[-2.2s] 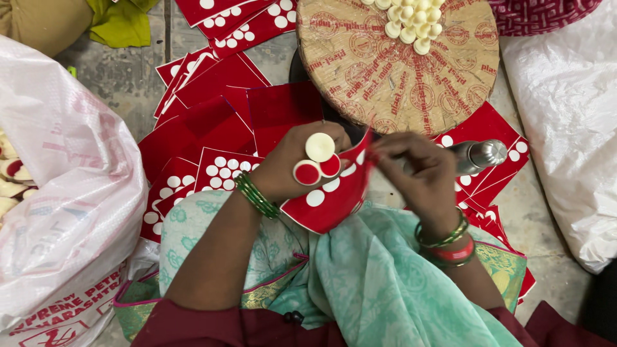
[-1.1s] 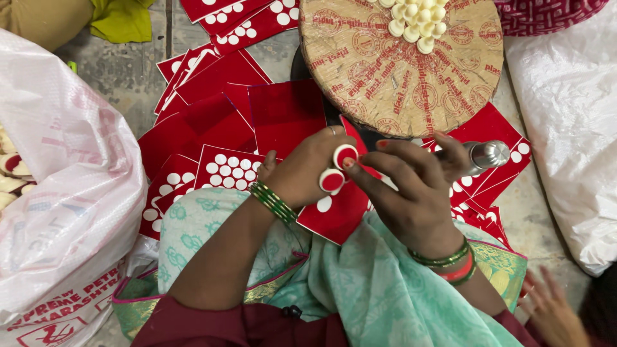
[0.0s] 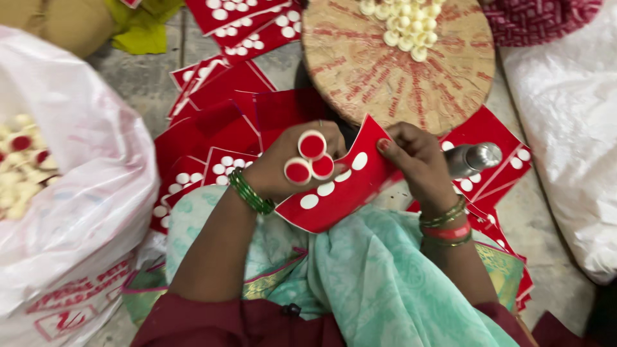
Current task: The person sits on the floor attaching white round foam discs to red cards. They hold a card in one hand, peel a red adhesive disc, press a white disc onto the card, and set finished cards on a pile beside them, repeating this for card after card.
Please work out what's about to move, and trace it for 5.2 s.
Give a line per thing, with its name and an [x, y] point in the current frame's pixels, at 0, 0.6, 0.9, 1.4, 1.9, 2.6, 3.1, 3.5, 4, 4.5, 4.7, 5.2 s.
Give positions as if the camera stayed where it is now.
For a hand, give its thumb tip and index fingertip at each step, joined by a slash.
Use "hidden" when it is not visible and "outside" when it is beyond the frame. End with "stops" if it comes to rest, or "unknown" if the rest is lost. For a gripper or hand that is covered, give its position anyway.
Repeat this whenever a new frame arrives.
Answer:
red adhesive disc sheet: [339, 188] [369, 162] [360, 178] [432, 194] [378, 158] [366, 142] [365, 143] [396, 146] [403, 143] [366, 156] [364, 153] [373, 145]
three cream chess pieces: [310, 160] [24, 126] hidden hidden hidden hidden hidden hidden hidden hidden hidden hidden
pair of cream chess pieces: hidden hidden hidden hidden hidden [420, 50] [423, 72] [339, 98] [339, 104] [336, 102] [341, 105] [340, 108]
left hand: [343, 167]/[328, 156] outside [324, 158]/[296, 109] [438, 188]/[463, 170] [353, 137]/[364, 125] [346, 122]/[350, 118] [351, 122]/[350, 119] [343, 100]/[353, 113] [336, 92]/[353, 113] [341, 103]/[352, 107] [349, 112]/[357, 111] [356, 117]/[360, 117]
right hand: [384, 139]/[382, 136] [413, 128]/[414, 131] [410, 140]/[405, 146] [486, 130]/[476, 137] [433, 81]/[457, 54] [420, 40]/[424, 33] [427, 72]/[433, 69] [343, 112]/[347, 102] [340, 116]/[346, 105] [348, 118]/[352, 112] [364, 106]/[370, 92] [405, 103]/[406, 87]

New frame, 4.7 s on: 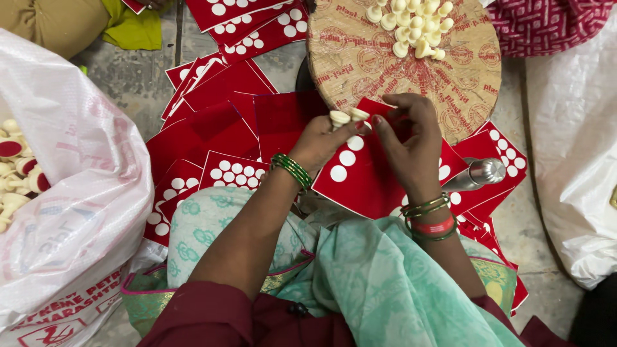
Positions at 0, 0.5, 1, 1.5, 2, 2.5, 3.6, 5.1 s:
red adhesive disc sheet: [371, 169] [381, 161] [370, 165] [358, 171] [351, 191] [348, 190] [342, 201] [346, 176]
pair of cream chess pieces: [348, 117] [348, 121] [334, 129] [335, 137] [334, 149] [337, 151] [343, 155] [316, 135]
left hand: [356, 124]/[363, 123] [364, 132]/[367, 130] [359, 142]/[353, 137] [360, 141]/[349, 131] [369, 154]/[350, 146] [364, 153]/[345, 148] [357, 161]/[354, 150] [350, 144]/[340, 135]
right hand: [374, 123]/[381, 108] [416, 121]/[418, 105] [397, 132]/[398, 123] [373, 146]/[389, 130] [376, 160]/[376, 150] [382, 155]/[377, 146] [358, 159]/[366, 169] [394, 133]/[392, 133]

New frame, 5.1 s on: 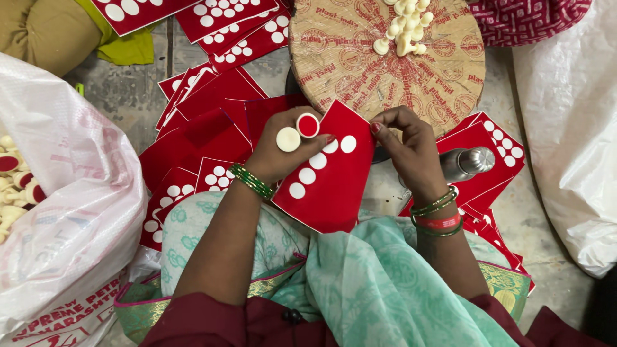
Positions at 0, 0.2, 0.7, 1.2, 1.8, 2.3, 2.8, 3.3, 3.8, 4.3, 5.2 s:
red adhesive disc sheet: [331, 172] [329, 170] [334, 170] [332, 176] [346, 167] [338, 191] [342, 193] [330, 200] [329, 202] [326, 203] [338, 182]
pair of cream chess pieces: [298, 133] [292, 128] [283, 119] [298, 130] [315, 149] [313, 153] [318, 159] [329, 160] [329, 162] [322, 163] [312, 151]
left hand: [331, 140]/[321, 131] [324, 135]/[321, 128] [317, 129]/[315, 123] [329, 141]/[324, 137] [334, 163]/[332, 149] [337, 165]/[335, 152] [343, 169]/[339, 161] [337, 170]/[340, 151] [334, 172]/[338, 157] [333, 170]/[337, 151] [334, 165]/[334, 149]
right hand: [376, 127]/[374, 126] [375, 127]/[373, 128] [370, 132]/[367, 131] [361, 132]/[361, 131] [375, 119]/[378, 114] [344, 173]/[352, 151] [361, 165]/[359, 157] [337, 168]/[341, 170] [331, 178]/[328, 171] [323, 179]/[323, 156] [368, 133]/[372, 109]

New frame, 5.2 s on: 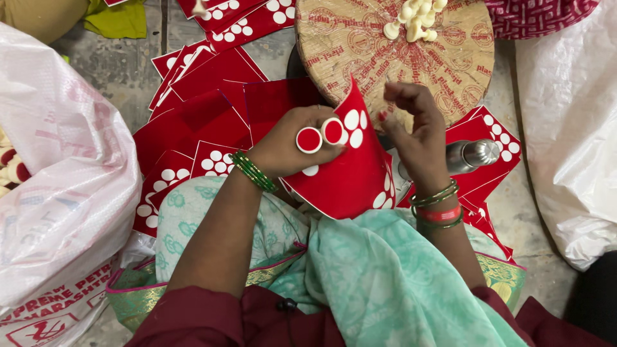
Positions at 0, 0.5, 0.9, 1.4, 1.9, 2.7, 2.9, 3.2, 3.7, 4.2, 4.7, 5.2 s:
red adhesive disc sheet: [347, 169] [378, 119] [361, 127] [368, 126] [343, 154] [373, 143] [369, 140] [361, 134] [364, 136] [368, 129] [363, 128] [352, 150]
pair of cream chess pieces: [321, 136] [298, 106] [303, 109] [71, 81] hidden hidden hidden hidden hidden hidden hidden hidden
pair of cream chess pieces: hidden hidden hidden hidden hidden hidden hidden outside [267, 97] [299, 131] [303, 145] [301, 163]
left hand: [344, 152]/[343, 135] [336, 118]/[328, 108] [338, 113]/[333, 100] [90, 44]/[88, 51] outside [435, 13]/[427, 3] [413, 9]/[406, 7] outside [269, 73]/[269, 84] [315, 105]/[316, 95] [318, 118]/[296, 61] [319, 146]/[323, 137]
right hand: [380, 119]/[385, 94] [431, 89]/[429, 92] [409, 99]/[405, 98] [422, 94]/[418, 91] [376, 109]/[377, 111] [385, 97]/[390, 96] [385, 99]/[391, 99] [386, 97]/[390, 99] [394, 93]/[393, 92] [413, 93]/[411, 91] [396, 105]/[400, 93] [370, 117]/[383, 117]

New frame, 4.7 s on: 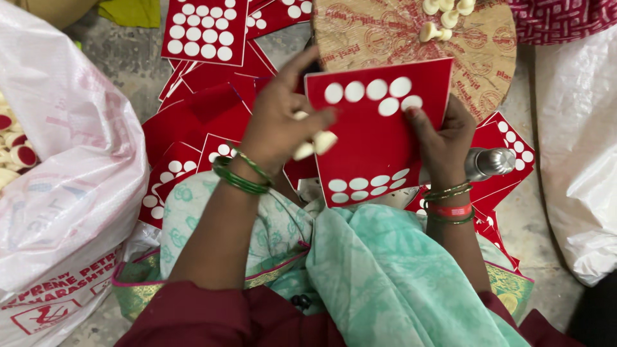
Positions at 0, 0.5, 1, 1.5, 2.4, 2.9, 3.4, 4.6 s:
red adhesive disc sheet: [376, 130] [363, 152] [366, 133] [353, 166] [358, 146] [357, 142] [352, 152] [388, 154]
pair of cream chess pieces: [314, 146] [311, 163] [308, 158] [320, 172] [333, 156] [334, 157] [328, 153] [337, 176]
left hand: [331, 118]/[311, 58] [330, 146]/[334, 138] [330, 138]/[338, 131] [345, 152]/[347, 150] [350, 132]/[356, 129] [350, 132]/[356, 129] [345, 127]/[350, 125] [362, 151]/[359, 125]
right hand: [412, 108]/[417, 96] [383, 119]/[397, 120] [355, 157]/[377, 126] [361, 159]/[360, 148] [356, 164]/[355, 173] [346, 163]/[346, 169] [346, 168]/[335, 154] [422, 110]/[436, 125]

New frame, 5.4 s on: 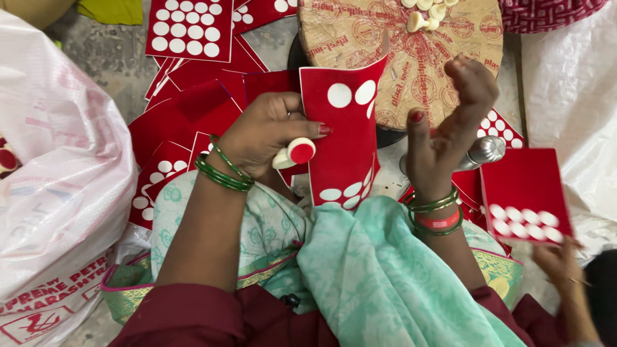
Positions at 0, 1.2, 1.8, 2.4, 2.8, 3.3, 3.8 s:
red adhesive disc sheet: [342, 135] [341, 105] [347, 127] [351, 139] [355, 128] [351, 132] [352, 133]
pair of cream chess pieces: [294, 153] [298, 125] [313, 156] [314, 165] [323, 176] [331, 184] [329, 189]
left hand: [321, 132]/[329, 119] [308, 95]/[308, 92] [333, 129]/[338, 120] [337, 135]/[346, 132] [340, 143]/[323, 150] [345, 151]/[336, 148] [345, 158]/[337, 153]
right hand: [413, 107]/[456, 64] [374, 103]/[384, 105] [333, 146]/[346, 109] [348, 144]/[355, 116] [350, 144]/[358, 121] [361, 147]/[364, 139] [361, 158]/[362, 144]

